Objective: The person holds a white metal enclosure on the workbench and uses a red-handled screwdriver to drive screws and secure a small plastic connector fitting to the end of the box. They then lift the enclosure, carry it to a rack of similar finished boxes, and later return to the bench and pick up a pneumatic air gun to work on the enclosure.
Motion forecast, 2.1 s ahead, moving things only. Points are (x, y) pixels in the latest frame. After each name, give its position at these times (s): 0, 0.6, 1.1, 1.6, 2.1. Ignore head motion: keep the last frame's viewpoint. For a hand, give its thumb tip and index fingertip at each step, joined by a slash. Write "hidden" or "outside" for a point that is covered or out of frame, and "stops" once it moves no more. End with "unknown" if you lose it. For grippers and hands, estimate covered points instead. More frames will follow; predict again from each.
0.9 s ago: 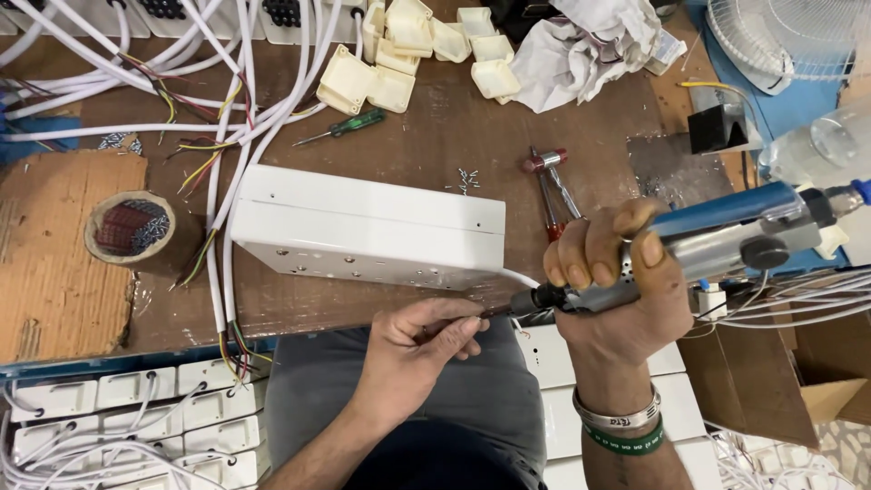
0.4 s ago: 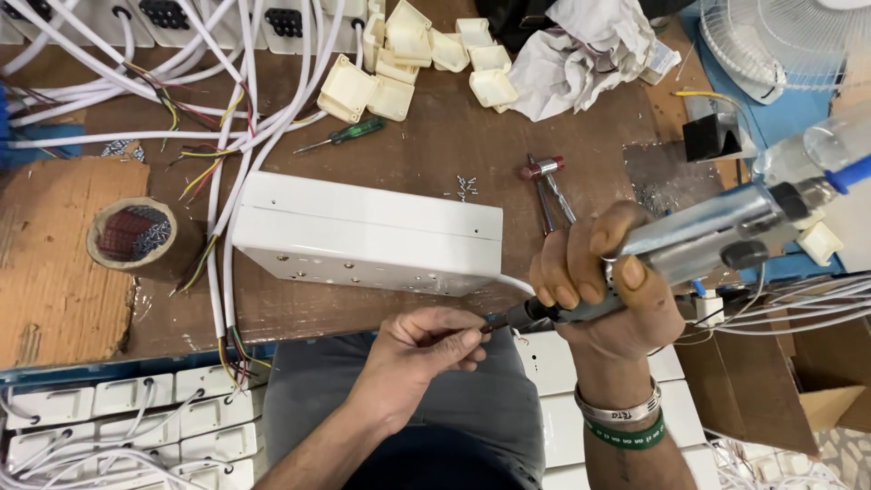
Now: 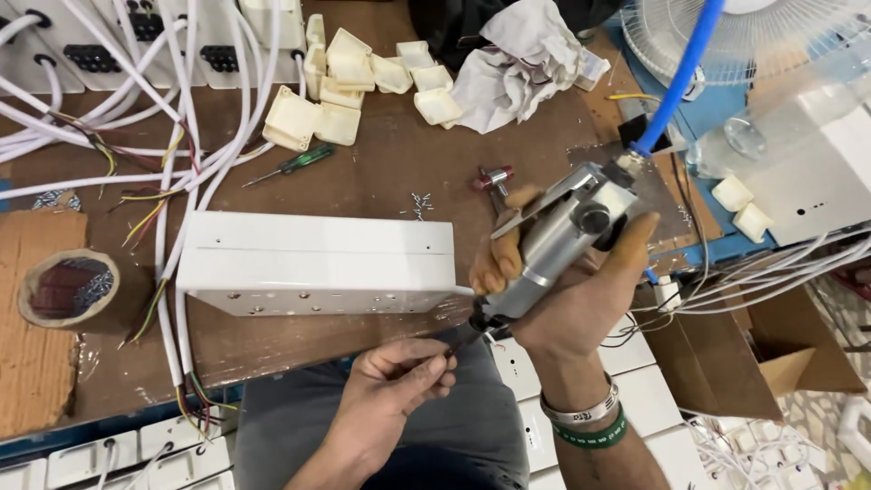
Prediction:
silver pneumatic screwdriver with blue air hose: (555, 245) (581, 241) (579, 235) (505, 282) (499, 289)
left hand: (437, 361)/(446, 353) (407, 362)/(415, 352) (386, 346)/(408, 341) (496, 367)/(467, 364) (491, 373)/(472, 359)
right hand: (666, 222)/(519, 208) (692, 210)/(544, 229) (687, 192)/(554, 214) (563, 235)/(513, 201) (536, 250)/(501, 229)

